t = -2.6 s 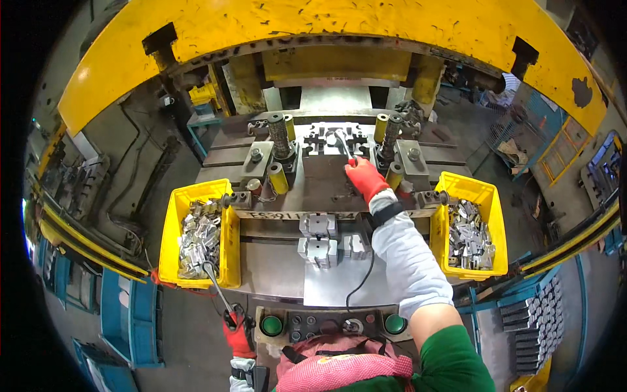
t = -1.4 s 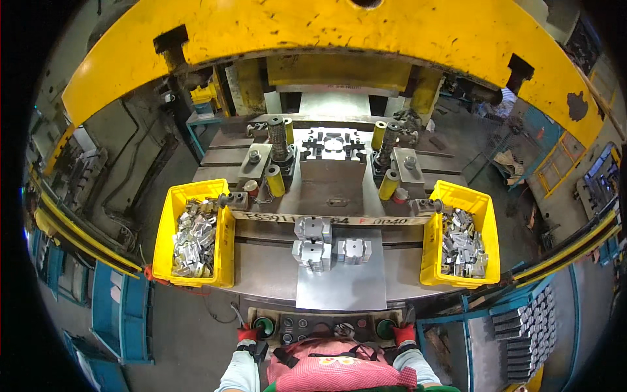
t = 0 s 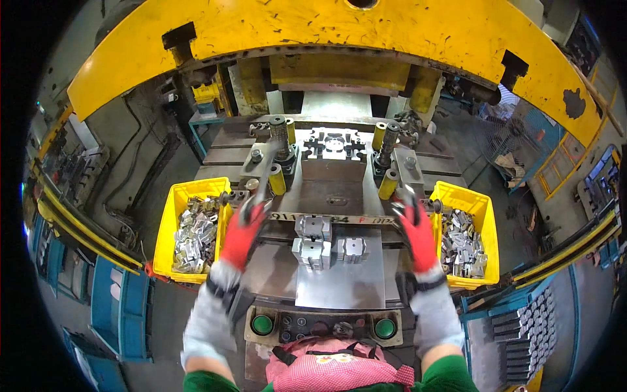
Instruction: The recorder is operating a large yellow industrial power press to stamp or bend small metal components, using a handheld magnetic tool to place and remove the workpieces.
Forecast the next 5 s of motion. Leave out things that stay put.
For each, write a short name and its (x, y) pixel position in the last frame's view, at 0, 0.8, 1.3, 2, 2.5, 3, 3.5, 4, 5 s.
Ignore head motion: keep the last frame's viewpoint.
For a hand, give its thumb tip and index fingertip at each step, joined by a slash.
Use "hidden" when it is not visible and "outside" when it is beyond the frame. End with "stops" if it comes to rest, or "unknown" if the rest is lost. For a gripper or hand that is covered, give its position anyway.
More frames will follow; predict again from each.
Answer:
magnetic pickup wand with black handle: (261, 192) (191, 258) (212, 276) (216, 296) (240, 316) (237, 309) (236, 308) (223, 321) (239, 188)
magnetic pickup wand with black handle: (402, 188) (467, 266) (379, 249) (348, 151) (459, 311) (408, 317) (408, 317) (427, 318) (441, 208)
small sheet-metal blank: (353, 248) (353, 248) (364, 222) (333, 143) (332, 143) (332, 143) (332, 143) (332, 143) hidden
left hand: (263, 216)/(258, 205) (202, 275)/(200, 273) (224, 298)/(227, 290) (232, 316)/(229, 310) (255, 328)/(245, 326) (263, 325)/(241, 321) (261, 324)/(240, 321) (237, 328)/(240, 332) (253, 215)/(246, 206)
right hand: (405, 218)/(415, 202) (452, 284)/(466, 275) (376, 273)/(380, 256) (346, 168)/(353, 165) (439, 316)/(453, 317) (389, 329)/(411, 324) (389, 329)/(411, 325) (419, 324)/(427, 327) (432, 231)/(447, 216)

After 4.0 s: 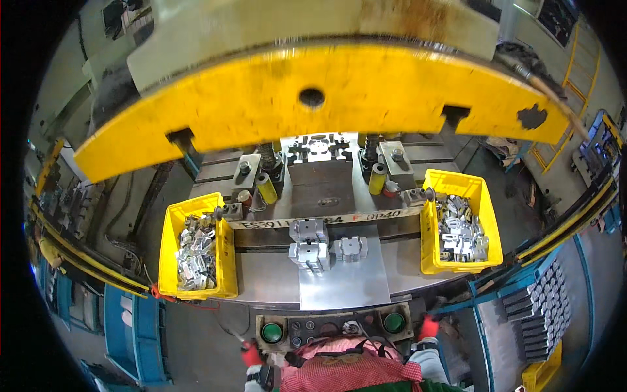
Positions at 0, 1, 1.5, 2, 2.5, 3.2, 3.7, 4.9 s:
magnetic pickup wand with black handle: (234, 334) (231, 202) (215, 280) (220, 299) (236, 337) (246, 325) (257, 325) (196, 259)
magnetic pickup wand with black handle: (436, 307) (430, 197) (368, 266) (335, 154) (403, 192) (416, 309) (414, 309) (456, 227)
small sheet-metal blank: (350, 247) (350, 247) (350, 247) (319, 146) (313, 147) stops
left hand: (249, 340)/(253, 343) (247, 227)/(239, 219) (230, 302)/(228, 300) (239, 321)/(232, 312) (250, 342)/(251, 346) (273, 335)/(249, 336) (274, 328)/(263, 322) (219, 287)/(203, 273)
right hand: (428, 314)/(437, 317) (423, 221)/(437, 203) (378, 289)/(383, 270) (336, 175)/(341, 167) (395, 222)/(408, 205) (399, 322)/(419, 314) (399, 321)/(416, 317) (439, 255)/(451, 243)

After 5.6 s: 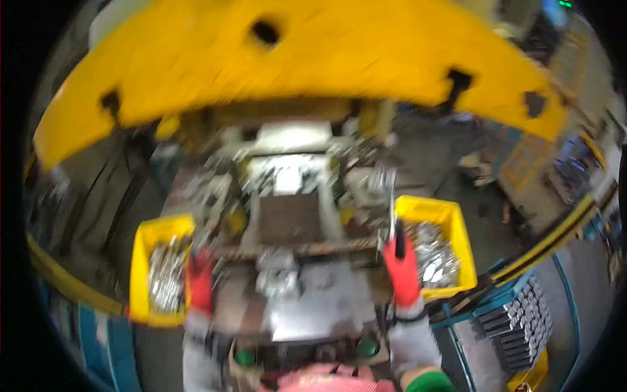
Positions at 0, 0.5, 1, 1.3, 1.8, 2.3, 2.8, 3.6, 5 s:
magnetic pickup wand with black handle: (203, 233) (194, 270) (189, 300) (187, 315) (192, 331) (193, 342) (196, 340) (190, 358) (223, 348)
magnetic pickup wand with black handle: (393, 211) (415, 276) (383, 291) (380, 298) (336, 289) (295, 180) (281, 186) (319, 201) (392, 328)
small sheet-metal blank: (319, 277) (319, 277) (319, 277) (319, 277) (318, 268) (281, 171) (276, 173) (267, 182) (267, 182)
right hand: (383, 246)/(393, 230) (405, 296)/(409, 291) (376, 317)/(380, 312) (372, 325)/(382, 306) (342, 311)/(347, 290) (296, 200)/(301, 191) (277, 208)/(293, 192) (324, 228)/(334, 210) (376, 343)/(392, 335)

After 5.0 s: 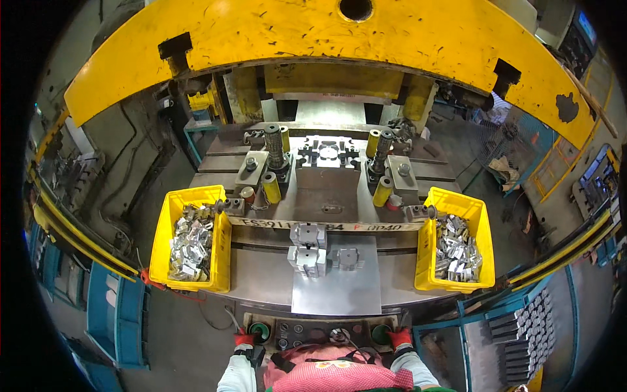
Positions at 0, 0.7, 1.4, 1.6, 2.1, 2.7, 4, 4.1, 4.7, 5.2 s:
magnetic pickup wand with black handle: (235, 320) (226, 325) (173, 272) (287, 169) (215, 200) (196, 272) (235, 328) (233, 324) stops
magnetic pickup wand with black handle: (405, 319) (395, 319) (467, 263) (364, 168) (441, 209) (365, 271) (420, 322) (400, 322) stops
small sheet-metal blank: (348, 258) (348, 258) (348, 258) (348, 258) (348, 258) (348, 248) (320, 152) stops
left hand: (260, 333)/(236, 331) (251, 332)/(235, 332) (190, 297)/(182, 288) (284, 189)/(284, 187) (225, 235)/(219, 227) (209, 297)/(207, 288) (253, 340)/(244, 338) (253, 340)/(240, 336) (252, 334)/(231, 332) (249, 334)/(236, 333)
right hand: (386, 333)/(402, 327) (381, 331)/(396, 327) (453, 276)/(461, 269) (364, 196)/(369, 180) (426, 238)/(438, 224) (371, 289)/(374, 273) (409, 330)/(422, 324) (388, 332)/(397, 327) (382, 334)/(401, 329) (382, 333)/(396, 329)

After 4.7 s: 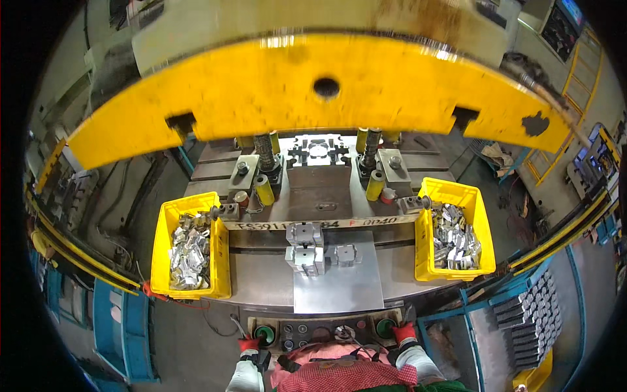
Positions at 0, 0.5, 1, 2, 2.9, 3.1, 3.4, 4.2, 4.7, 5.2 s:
magnetic pickup wand with black handle: (240, 327) (238, 327) (207, 256) (195, 278) (207, 310) (209, 308) (211, 325) (225, 331) (244, 321) (240, 321)
magnetic pickup wand with black handle: (409, 316) (405, 314) (457, 234) (421, 265) (331, 161) (337, 157) (391, 194) (408, 193) (410, 314) (410, 314)
small sheet-metal blank: (345, 254) (345, 254) (345, 254) (345, 254) (319, 152) stops
left hand: (262, 336)/(241, 335) (260, 335)/(246, 336) (221, 281)/(214, 271) (202, 295)/(203, 297) (224, 327)/(219, 322) (222, 326)/(219, 323) (225, 337)/(228, 338) (237, 342)/(238, 344) (260, 335)/(243, 335) (265, 335)/(239, 331)
right hand: (391, 328)/(409, 323) (390, 327)/(404, 323) (441, 255)/(450, 246) (418, 288)/(428, 275) (332, 177)/(337, 174) (340, 172)/(345, 169) (384, 216)/(393, 199) (395, 220)/(398, 214) (392, 326)/(408, 319) (392, 328)/(408, 322)

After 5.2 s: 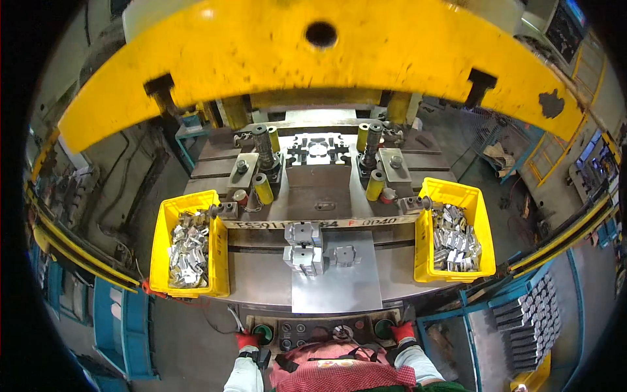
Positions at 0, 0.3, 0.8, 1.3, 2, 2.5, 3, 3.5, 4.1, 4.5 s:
magnetic pickup wand with black handle: (237, 320) (235, 321) (232, 328) (263, 176) (184, 277) (207, 288) (211, 308) (214, 315) (243, 327) (236, 322)
magnetic pickup wand with black handle: (408, 315) (407, 314) (431, 316) (358, 168) (456, 259) (370, 245) (327, 160) (319, 166) (438, 311) (407, 314)
small sheet-metal blank: (345, 256) (345, 256) (345, 256) (345, 256) (345, 256) (351, 218) (316, 149) stops
left hand: (262, 334)/(236, 331) (259, 335)/(237, 330) (239, 336)/(241, 340) (263, 195)/(264, 195) (199, 292)/(196, 294) (224, 313)/(218, 306) (231, 326)/(226, 324) (233, 334)/(224, 330) (259, 339)/(247, 338) (260, 335)/(240, 333)
right hand: (389, 329)/(405, 322) (387, 328)/(404, 322) (416, 319)/(425, 321) (354, 192)/(360, 177) (443, 281)/(454, 272) (368, 267)/(372, 252) (325, 176)/(330, 173) (319, 182)/(326, 179) (427, 317)/(438, 313) (388, 328)/(409, 321)

